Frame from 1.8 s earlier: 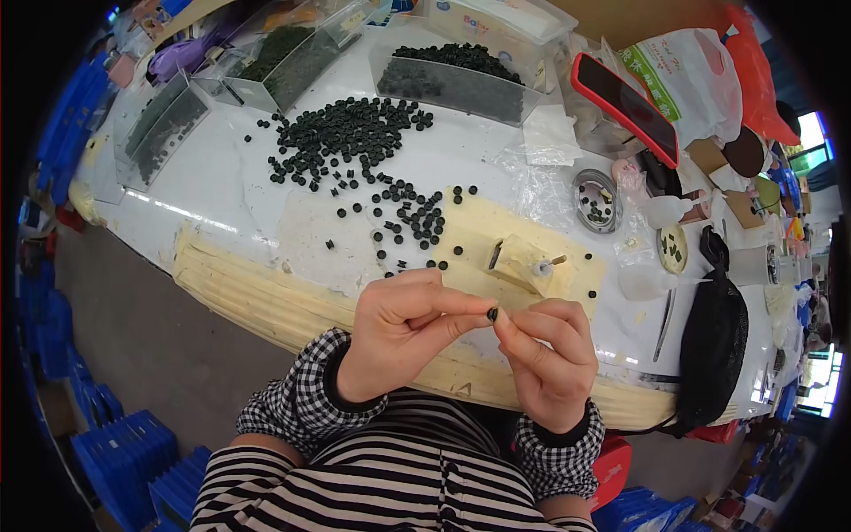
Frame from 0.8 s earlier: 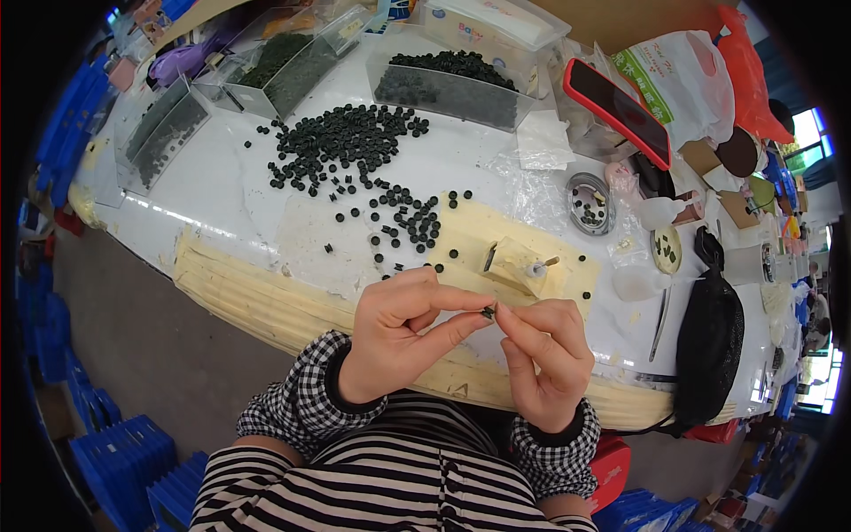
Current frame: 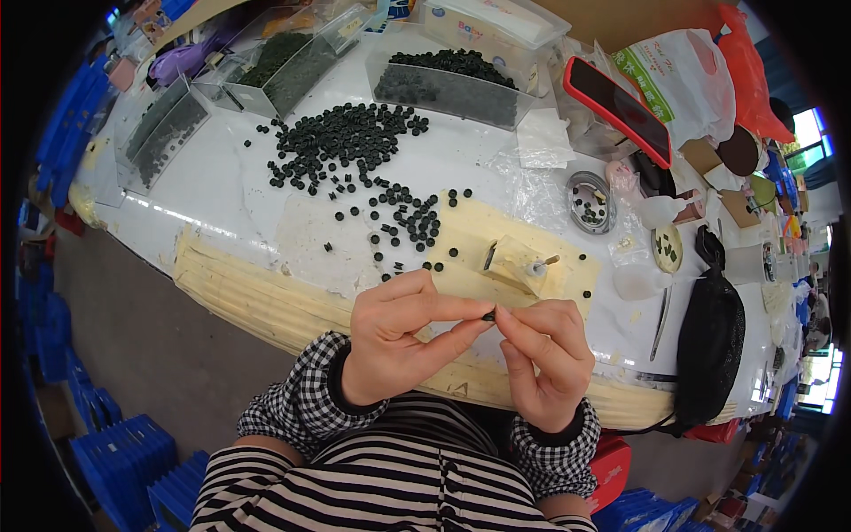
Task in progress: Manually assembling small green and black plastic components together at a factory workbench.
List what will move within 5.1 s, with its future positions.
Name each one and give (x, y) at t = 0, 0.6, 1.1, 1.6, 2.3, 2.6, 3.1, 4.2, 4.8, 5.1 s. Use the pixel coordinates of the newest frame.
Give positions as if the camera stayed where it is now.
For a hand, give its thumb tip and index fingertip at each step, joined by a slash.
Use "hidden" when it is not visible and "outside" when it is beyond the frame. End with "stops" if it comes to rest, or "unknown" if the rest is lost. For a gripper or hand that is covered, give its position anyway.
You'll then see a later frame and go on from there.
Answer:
left hand: (470, 325)/(484, 300) (473, 321)/(488, 290) (472, 317)/(496, 283) (475, 321)/(494, 289) (475, 321)/(488, 296) (472, 321)/(490, 296) (396, 261)/(406, 232) (449, 294)/(487, 275) (463, 305)/(485, 291) (454, 289)/(482, 283)
right hand: (496, 340)/(496, 309) (497, 342)/(496, 311) (495, 343)/(495, 311) (494, 343)/(494, 312) (491, 343)/(492, 310) (492, 344)/(491, 310) (501, 337)/(503, 307) (488, 323)/(489, 306) (497, 315)/(507, 307) (504, 321)/(510, 303)

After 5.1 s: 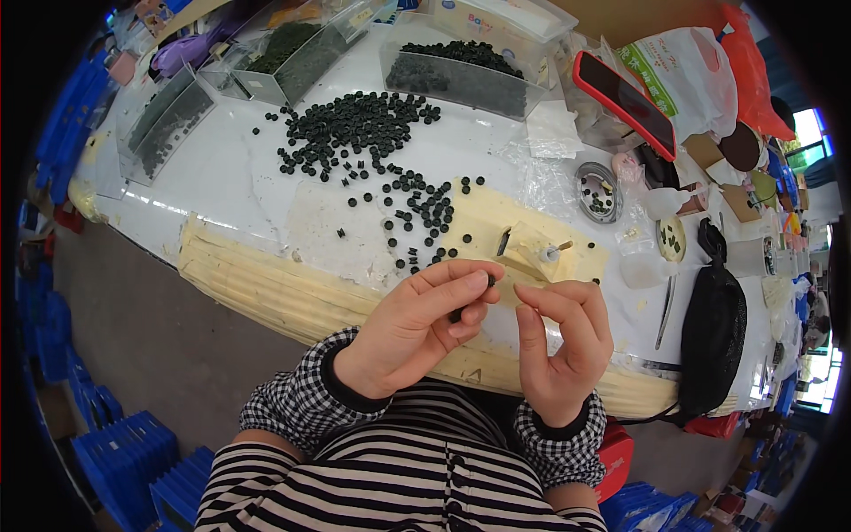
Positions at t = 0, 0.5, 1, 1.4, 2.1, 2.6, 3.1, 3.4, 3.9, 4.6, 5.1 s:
handful of small black plastic parts: (455, 315) (442, 289) hidden hidden (449, 293) (449, 293) (435, 286) (424, 288) hidden hidden hidden
glue needle with wooden handle: (564, 246) (564, 246) (564, 246) (563, 247) (546, 289) (541, 286) (583, 257) (566, 251) stops
left hand: (470, 274)/(496, 269) (476, 280)/(500, 263) (473, 277)/(502, 275) (474, 284)/(499, 269) (481, 292)/(504, 274) (480, 288)/(506, 272) (476, 284)/(492, 266) (479, 291)/(489, 273) stops
right hand: (519, 306)/(525, 287) (505, 315)/(507, 282) (575, 277)/(589, 247) (568, 254)/(575, 240) (562, 286)/(561, 277) (552, 284)/(554, 273) (595, 257)/(600, 260) (574, 258)/(584, 238) (503, 316)/(502, 278) stops

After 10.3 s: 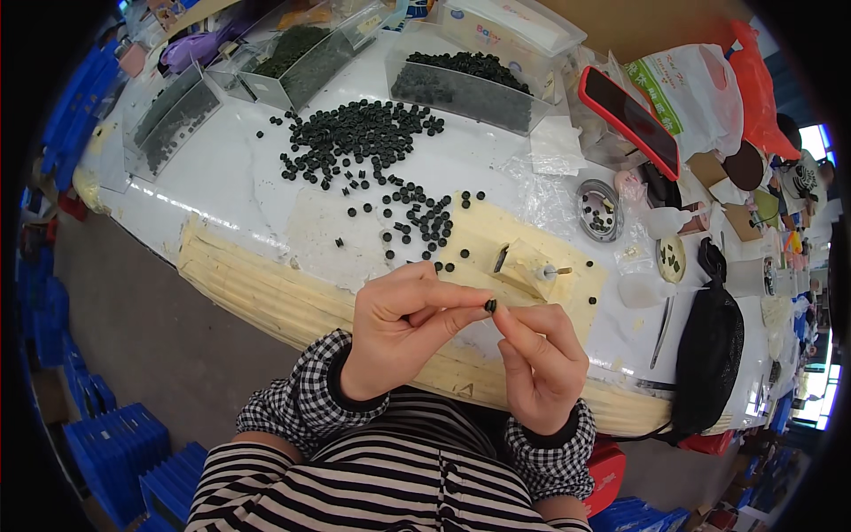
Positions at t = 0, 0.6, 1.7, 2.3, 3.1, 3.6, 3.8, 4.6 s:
small black and green plastic wheel: (491, 306) (490, 306) (489, 305) (479, 287) hidden hidden hidden hidden
small black and green plastic wheel: hidden hidden hidden hidden (371, 244) (468, 298) (472, 305) (491, 306)
handful of small black plastic parts: hidden hidden hidden hidden (356, 277) (443, 328) (448, 333) (448, 311)
glue needle with wooden handle: (561, 271) (561, 271) (561, 271) (561, 271) (561, 271) (561, 273) (603, 294) (559, 319)
left hand: (476, 315)/(485, 291) (476, 314)/(486, 290) (475, 315)/(487, 288) (459, 299)/(465, 276) (346, 242)/(378, 218) (449, 284)/(482, 286) (452, 288)/(489, 296) (473, 304)/(499, 293)
right hand: (500, 338)/(495, 306) (499, 338)/(496, 306) (494, 337)/(495, 304) (506, 330)/(510, 296) (564, 314)/(569, 292) (569, 283)/(577, 268) (604, 298)/(614, 289) (575, 317)/(576, 304)

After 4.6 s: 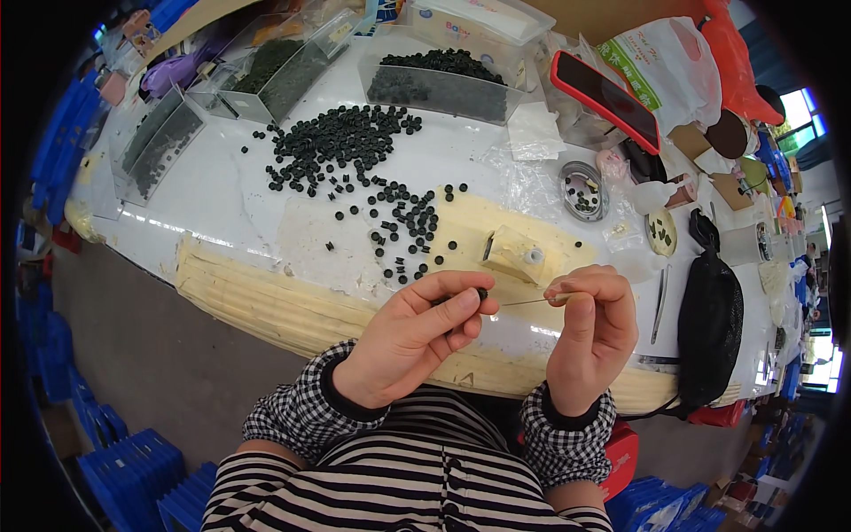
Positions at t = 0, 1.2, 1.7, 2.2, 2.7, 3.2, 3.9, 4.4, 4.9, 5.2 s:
handful of small black plastic parts: (440, 302) hidden hidden hidden (425, 297) (414, 297) (419, 298) (415, 302) stops
glue needle with wooden handle: (548, 299) (537, 300) (536, 300) (533, 298) (569, 263) (547, 260) stops
left hand: (463, 293)/(488, 280) (462, 295)/(488, 283) (467, 299)/(491, 284) (469, 297)/(491, 282) (450, 291)/(467, 279) (465, 295)/(469, 266) (471, 298)/(477, 275) stops
right hand: (565, 296)/(564, 283) (558, 297)/(552, 286) (552, 300)/(550, 291) (554, 299)/(545, 290) (573, 265)/(582, 264) (525, 301)/(534, 267) (492, 314)/(492, 281) (490, 320)/(486, 287) stops

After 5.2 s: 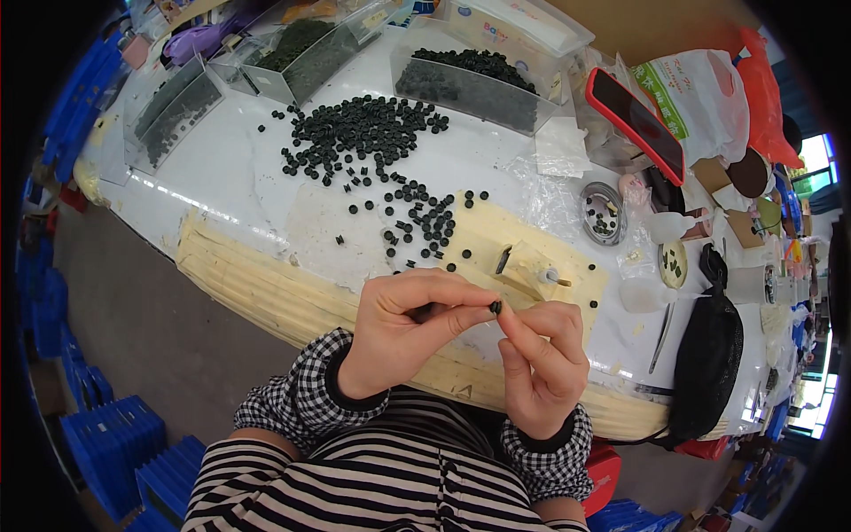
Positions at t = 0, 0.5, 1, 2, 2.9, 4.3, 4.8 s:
handful of small black plastic parts: (420, 313) (420, 313) (421, 313) (388, 277) (433, 339) hidden hidden
glue needle with wooden handle: (562, 282) (562, 282) (562, 282) (562, 282) (562, 282) (562, 282) (582, 286)
left hand: (479, 316)/(491, 295) (479, 315)/(493, 295) (480, 317)/(493, 296) (384, 258)/(410, 224) (446, 287)/(478, 295) (468, 309)/(495, 302) (465, 292)/(496, 294)
right hand: (494, 339)/(497, 308) (494, 338)/(498, 307) (493, 339)/(497, 308) (512, 331)/(517, 300) (524, 339)/(533, 307) (552, 322)/(564, 308) (574, 298)/(591, 279)

